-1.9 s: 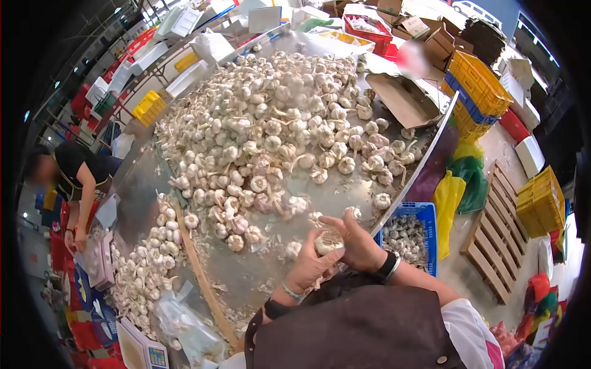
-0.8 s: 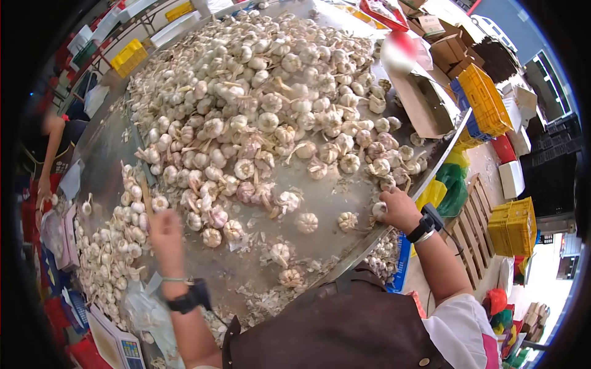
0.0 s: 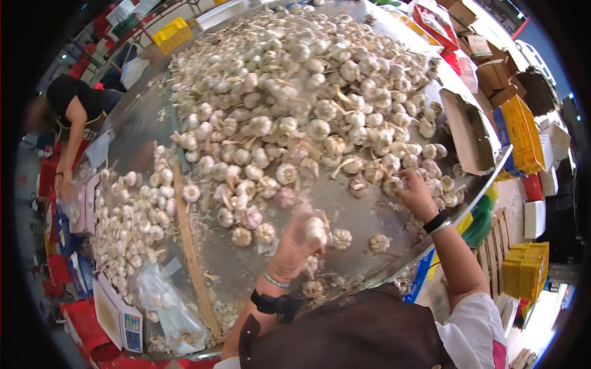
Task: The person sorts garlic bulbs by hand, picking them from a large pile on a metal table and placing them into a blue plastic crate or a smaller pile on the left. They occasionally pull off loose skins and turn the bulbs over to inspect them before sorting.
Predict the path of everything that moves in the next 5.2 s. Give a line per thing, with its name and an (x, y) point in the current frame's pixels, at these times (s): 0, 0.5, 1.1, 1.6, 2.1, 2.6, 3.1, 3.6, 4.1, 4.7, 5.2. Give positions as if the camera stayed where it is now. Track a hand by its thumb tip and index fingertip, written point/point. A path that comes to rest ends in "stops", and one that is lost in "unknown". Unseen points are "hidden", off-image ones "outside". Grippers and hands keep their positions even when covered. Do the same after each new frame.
white garlic bulb with loose skin: (315, 231) (297, 272) (187, 248) hidden hidden hidden hidden hidden hidden hidden hidden
pale garlic bulb: (393, 186) (374, 196) (187, 229) hidden hidden hidden hidden hidden hidden hidden hidden
round white garlic bulb: (251, 219) (251, 219) (251, 219) (233, 234) (212, 253) (260, 291) (300, 290) hidden hidden hidden hidden
pinkish garlic bulb: (285, 197) (285, 197) (285, 197) (288, 202) (294, 206) (300, 209) (292, 269) hidden hidden hidden hidden
garlic bulb with stem: hidden (225, 218) (225, 218) (225, 218) (225, 218) (225, 218) (225, 218) (225, 218) (225, 218) (228, 227) (219, 262)
left hand: (321, 239)/(318, 216) (287, 257)/(307, 255) (158, 241)/(178, 223) (261, 223)/(248, 210) (200, 252)/(204, 246) (239, 269)/(257, 284) (262, 257)/(304, 252) (147, 213)/(144, 210) (259, 202)/(251, 191) (209, 220)/(211, 215) (216, 201)/(208, 190)
right hand: (394, 188)/(398, 183) (376, 198)/(370, 188) (299, 215)/(299, 193) (282, 207)/(282, 191) (308, 213)/(306, 207) (296, 213)/(289, 205) (294, 290)/(274, 260) (303, 208)/(298, 192) (256, 167)/(251, 154) (297, 194)/(294, 195) (246, 199)/(232, 185)

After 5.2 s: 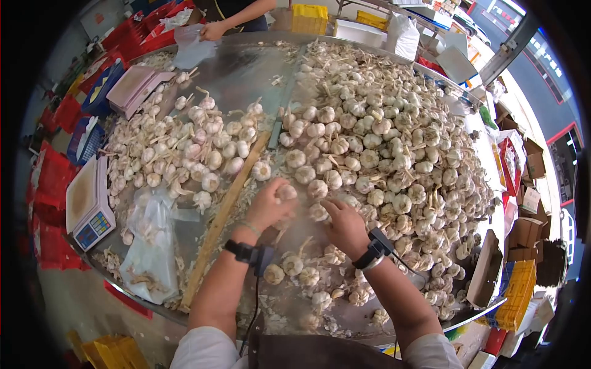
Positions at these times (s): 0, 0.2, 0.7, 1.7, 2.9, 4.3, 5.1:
garlic bulb with stem: (251, 251) (236, 263) (280, 303) hidden hidden hidden hidden
white garlic bulb: (286, 193) (244, 241) (270, 288) hidden hidden hidden hidden
left hand: (294, 200)/(290, 184) (237, 239)/(250, 227) (275, 279)/(292, 267) (227, 228)/(217, 211) (270, 177)/(274, 170) (326, 290)/(330, 266) (324, 282)/(322, 257)
right hand: (326, 220)/(322, 201) (314, 220)/(317, 208) (280, 301)/(266, 270) (245, 162)/(240, 156) (339, 297)/(340, 291) (350, 352)/(353, 345) (370, 248)/(376, 238)

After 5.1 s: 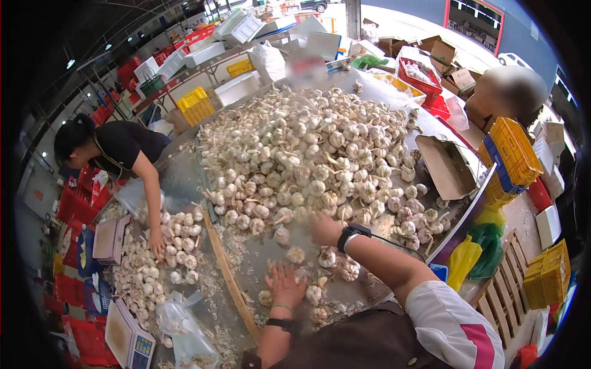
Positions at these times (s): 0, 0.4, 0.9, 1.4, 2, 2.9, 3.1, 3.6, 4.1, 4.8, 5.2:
handful of garlic bulbs: hidden hidden hidden hidden hidden hidden hidden (365, 254) (388, 262) hidden hidden
left hand: (304, 280)/(290, 264) (302, 278)/(286, 263) (300, 277)/(285, 267) (300, 278)/(289, 266) (302, 277)/(288, 264) (303, 278)/(291, 266) (303, 277)/(289, 264) (302, 269)/(291, 253) (297, 208)/(291, 205) (291, 214)/(292, 210) (316, 195)/(303, 191)
right hand: (311, 233)/(312, 224) (315, 230)/(308, 222) (328, 218)/(319, 204) (320, 216)/(307, 212) (312, 212)/(312, 199) (320, 235)/(320, 223) (315, 249)/(315, 235) (374, 246)/(351, 236) (402, 259)/(381, 248) (318, 197)/(306, 177) (323, 198)/(317, 188)

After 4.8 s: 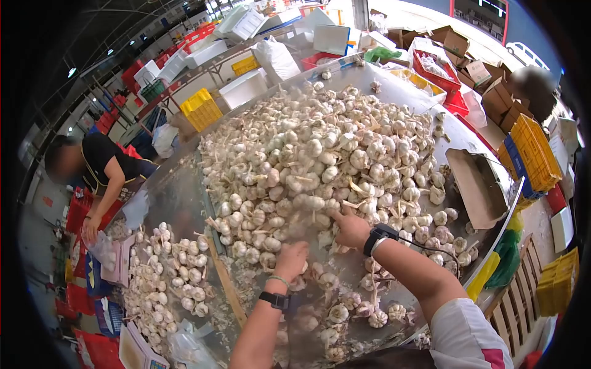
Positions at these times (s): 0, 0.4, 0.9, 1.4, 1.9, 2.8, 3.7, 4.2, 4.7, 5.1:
handful of garlic bulbs: hidden hidden (413, 332) outside outside hidden hidden hidden hidden hidden
handful of small garlic bulbs: hidden hidden hidden hidden hidden hidden (339, 302) (395, 358) outside hidden
left hand: (306, 251)/(307, 244) (335, 228)/(319, 223) (330, 239)/(320, 238) (337, 251)/(322, 238) (324, 261)/(311, 248) (258, 354)/(283, 352) (319, 349)/(324, 325) outside/(334, 350) outside/(450, 367) (380, 330)/(379, 327)
right hand: (338, 239)/(323, 213) (344, 243)/(337, 228) (417, 345)/(403, 324) outside/(432, 357) outside (368, 332)/(377, 313) (336, 313)/(340, 286) (405, 362)/(392, 341) outside/(454, 368) (467, 367)/(469, 359)

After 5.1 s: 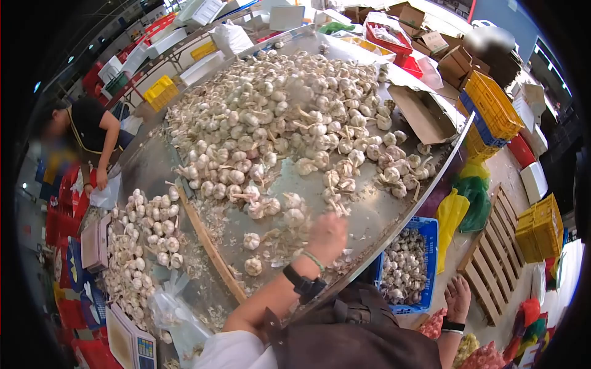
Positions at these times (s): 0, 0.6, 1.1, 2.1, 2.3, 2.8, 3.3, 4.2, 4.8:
white garlic bulb: (251, 241) (263, 256) (261, 240) (169, 245) hidden hidden hidden hidden hidden
handful of garlic scraps: hidden hidden (304, 266) (301, 280) (301, 283) (304, 283) (294, 280) hidden hidden
left hand: (349, 233)/(347, 233) (248, 247)/(252, 245) (256, 244)/(252, 230) (166, 249)/(161, 254) (250, 263)/(236, 245) (288, 320)/(276, 299) (301, 293)/(302, 282) (371, 212)/(372, 189) (306, 208)/(298, 188)
right hand: (459, 280)/(458, 274) (286, 224)/(280, 210) (305, 220)/(302, 205) (293, 274)/(283, 252) (299, 287)/(286, 266) (311, 291)/(299, 263) (289, 291)/(293, 271) (447, 234)/(455, 219) (381, 182)/(384, 167)

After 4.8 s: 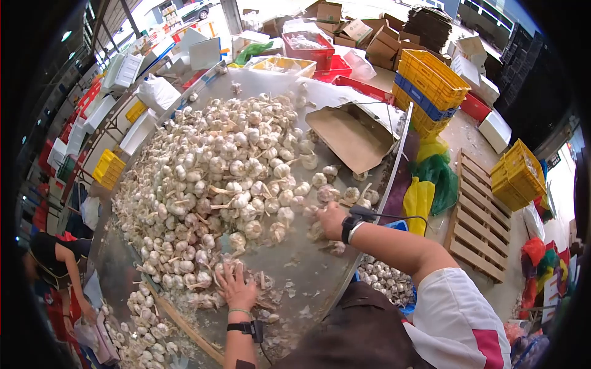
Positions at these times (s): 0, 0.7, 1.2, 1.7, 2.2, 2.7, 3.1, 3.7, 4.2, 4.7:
smooth white garlic bulb: hidden (274, 298) (283, 312) (279, 318) (274, 324) (291, 323) (177, 330) hidden hidden hidden
cream garlic bulb: hidden hidden hidden (308, 207) (278, 302) hidden hidden hidden hidden hidden
pale garlic bulb: hidden hidden hidden hidden (292, 223) (271, 305) (161, 316) hidden hidden hidden
pink-streaked garlic bulb: hidden hidden (247, 297) (247, 297) (247, 297) (247, 297) (247, 297) (252, 299) (234, 311) (258, 316)
left hand: (254, 283)/(241, 265) (259, 286)/(269, 279) (280, 294)/(282, 302) (274, 276)/(263, 262) (269, 298)/(277, 293) (256, 296)/(281, 286) (151, 330)/(159, 313) (260, 304)/(248, 292) (228, 308)/(227, 302) (260, 315)/(255, 309)
right hand: (315, 241)/(317, 220) (283, 311)/(262, 288) (351, 203)/(345, 197) (307, 187)/(295, 201) (296, 230)/(295, 219) (285, 314)/(254, 295) (338, 217)/(331, 197) (331, 265)/(327, 245) (295, 212)/(289, 202) (375, 247)/(360, 233)

